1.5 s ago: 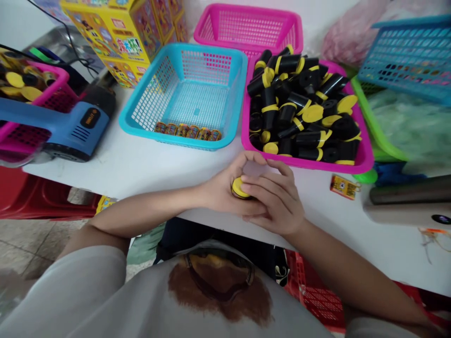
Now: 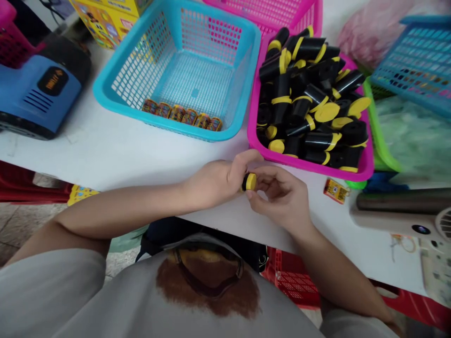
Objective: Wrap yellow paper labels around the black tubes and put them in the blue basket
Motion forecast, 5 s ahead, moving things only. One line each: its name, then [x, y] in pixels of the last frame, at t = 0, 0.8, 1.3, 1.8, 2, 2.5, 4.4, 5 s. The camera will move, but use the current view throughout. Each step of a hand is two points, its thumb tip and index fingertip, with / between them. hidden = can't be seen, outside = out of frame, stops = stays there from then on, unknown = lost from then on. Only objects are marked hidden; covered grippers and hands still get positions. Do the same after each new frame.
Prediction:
black tube with yellow cap and label: [248, 181] [244, 185] [245, 192] [244, 189] [249, 189] [230, 87] hidden [222, 113]
black tube with yellow cap: hidden hidden hidden hidden hidden [311, 139] [290, 142] [290, 161]
yellow paper label: hidden hidden hidden hidden hidden [226, 183] [237, 195] [249, 159]
left hand: [252, 187]/[255, 158] [259, 202]/[252, 167] [267, 214]/[259, 172] [276, 220]/[262, 160] [273, 214]/[264, 164] [241, 95]/[235, 88] [271, 222]/[284, 212] [256, 153]/[259, 163]
right hand: [245, 192]/[250, 173] [240, 196]/[229, 194] [245, 203]/[233, 204] [246, 209]/[240, 198] [246, 202]/[240, 197] [300, 139]/[315, 122] [297, 148]/[288, 134] [280, 170]/[299, 156]

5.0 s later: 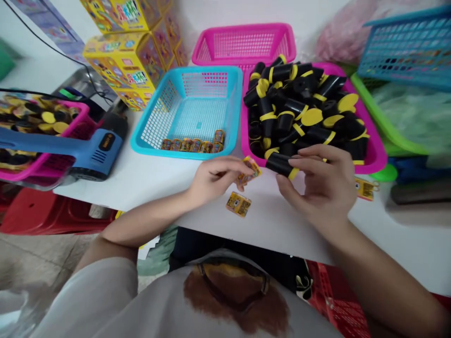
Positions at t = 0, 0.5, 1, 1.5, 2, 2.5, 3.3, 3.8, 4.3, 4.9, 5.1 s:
black tube with yellow cap: [281, 166] [285, 173] [269, 183] [263, 186] [252, 180] [247, 196] [206, 117] [211, 132] [209, 136] stops
black tube with yellow cap: hidden hidden hidden hidden hidden hidden hidden hidden [315, 148] [290, 159] [295, 161]
yellow paper label: [249, 170] [256, 185] [246, 185] [246, 185] [249, 184] [243, 200] [206, 118] [211, 134] stops
yellow paper label: hidden hidden hidden hidden hidden hidden [238, 204] [238, 204] [240, 208] [236, 186] [247, 196]
left hand: [247, 165]/[255, 172] [256, 191]/[254, 164] [251, 194]/[247, 156] [256, 201]/[250, 162] [264, 197]/[245, 147] [268, 219]/[270, 179] [220, 130]/[211, 116] [220, 126]/[213, 115] [241, 239]/[242, 211] [231, 199]/[238, 197] [235, 194]/[259, 180]
right hand: [277, 175]/[285, 161] [288, 180]/[287, 159] [268, 191]/[269, 172] [266, 196]/[265, 175] [247, 210]/[248, 178] [244, 216]/[241, 197] [263, 157]/[266, 147] [261, 161]/[263, 152] [303, 145]/[302, 137] [277, 164]/[283, 154] [277, 169]/[289, 156]

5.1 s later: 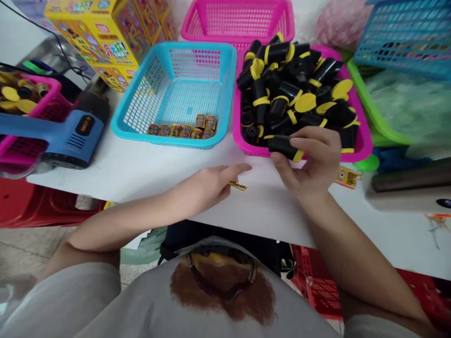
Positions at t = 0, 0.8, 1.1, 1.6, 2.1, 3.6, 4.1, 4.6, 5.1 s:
black tube with yellow cap: [285, 148] [254, 159] [249, 165] [245, 171] [241, 176] [231, 174] [230, 154] [187, 118] [189, 122]
black tube with yellow cap: hidden hidden hidden hidden hidden hidden hidden [293, 136] [324, 123]
yellow paper label: [237, 185] [239, 174] [231, 171] [228, 174] [229, 178] [227, 177] [226, 158] [187, 119] [189, 122]
left hand: [225, 183]/[250, 169] [242, 180]/[246, 143] [237, 180]/[236, 137] [241, 190]/[241, 136] [248, 191]/[241, 144] [255, 192]/[249, 140] [243, 161]/[229, 147] [194, 115]/[191, 110] [227, 158]/[234, 148]
right hand: [267, 157]/[280, 142] [266, 162]/[265, 143] [258, 170]/[257, 152] [252, 177]/[251, 159] [246, 182]/[246, 164] [235, 193]/[228, 182] [241, 169]/[254, 140] [276, 133]/[282, 123] [299, 136]/[331, 104]

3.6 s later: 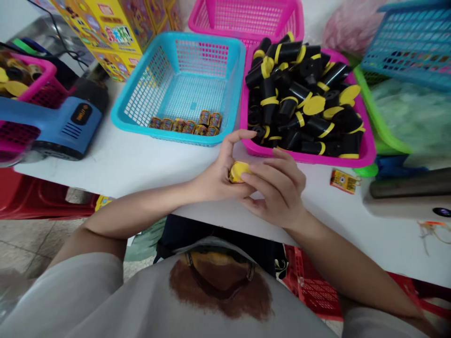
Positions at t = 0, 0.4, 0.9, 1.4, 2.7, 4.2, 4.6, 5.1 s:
black tube with yellow cap: [238, 173] [240, 153] [190, 113] [194, 116] stops
black tube with yellow cap: hidden hidden [305, 140] [348, 129] [300, 150] [252, 172] [248, 163] [241, 173]
yellow paper label: [233, 176] [235, 157] [190, 114] [194, 116] stops
yellow paper label: hidden [229, 176] [229, 176] [229, 176] [259, 159] [243, 178] [244, 168] [237, 176]
left hand: [262, 193]/[257, 139] [251, 160]/[238, 145] [198, 110]/[194, 105] [232, 157]/[239, 146] [259, 160]/[251, 157] [247, 186]/[253, 174] [259, 183]/[245, 139] [263, 191]/[243, 165]
right hand: [240, 193]/[234, 181] [247, 168]/[264, 140] [284, 134]/[289, 124] [309, 138]/[344, 108] [280, 160]/[293, 140] [251, 185]/[258, 165] [246, 192]/[246, 161] [241, 187]/[240, 169]

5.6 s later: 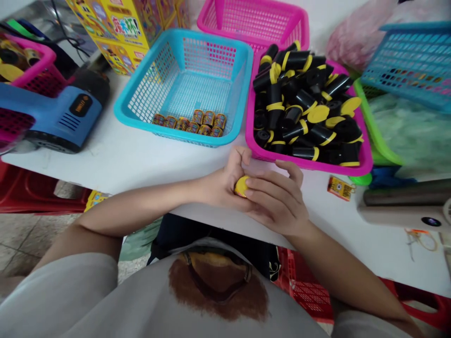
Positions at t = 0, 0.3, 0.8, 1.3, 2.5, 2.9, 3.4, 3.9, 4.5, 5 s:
black tube with yellow cap: [242, 187] [239, 163] [185, 104] hidden [190, 114] stops
black tube with yellow cap: hidden hidden [338, 142] [366, 128] [335, 146] [312, 163] [274, 177] [261, 175] [254, 179] [250, 179]
yellow paper label: [237, 189] [235, 168] [185, 107] hidden [190, 114] stops
yellow paper label: hidden hidden [232, 175] [232, 175] [238, 178] [251, 177] [251, 182] [252, 180] [248, 185] [244, 183]
left hand: [264, 212]/[248, 173] [260, 176]/[245, 151] [194, 107]/[187, 99] [216, 106]/[217, 91] [244, 185]/[251, 180] [259, 178]/[245, 187] [252, 197]/[263, 177] [255, 193]/[280, 152] [268, 198]/[260, 168] [264, 200]/[261, 166]
right hand: [245, 200]/[239, 198] [258, 179]/[275, 159] [302, 146]/[326, 129] [333, 144]/[363, 113] [304, 160]/[329, 132] [307, 171]/[308, 150] [275, 188]/[277, 164] [254, 176]/[260, 179] [248, 194]/[252, 172] [246, 198]/[241, 186]

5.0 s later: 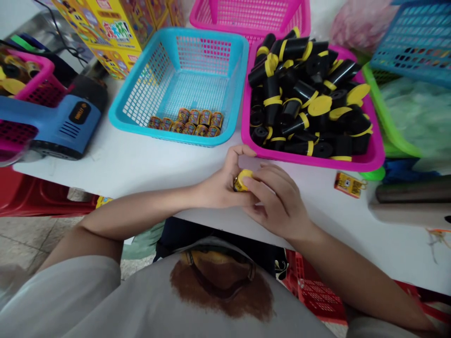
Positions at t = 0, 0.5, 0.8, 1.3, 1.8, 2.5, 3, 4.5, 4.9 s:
black tube with yellow cap: [243, 181] [219, 129] [168, 89] [170, 113] stops
black tube with yellow cap: hidden hidden hidden [296, 134] [308, 126] [335, 124] [288, 163] [251, 171] [245, 176]
yellow paper label: [239, 185] [215, 134] [169, 92] [170, 114] stops
yellow paper label: hidden [232, 181] [232, 181] [232, 181] [232, 180] [239, 174] [245, 168] [241, 175] [241, 181]
left hand: [261, 201]/[257, 166] [234, 145]/[227, 124] [184, 90]/[174, 88] [188, 104]/[177, 94] [224, 198]/[243, 199] [244, 175]/[249, 173] [249, 159]/[237, 173] [257, 187]/[246, 137] [266, 191]/[259, 148]
right hand: [243, 200]/[235, 189] [288, 149]/[314, 113] [282, 136]/[293, 103] [273, 136]/[279, 129] [304, 131]/[318, 115] [323, 135]/[348, 115] [292, 169]/[299, 148] [242, 192]/[257, 167] [242, 192]/[246, 165]

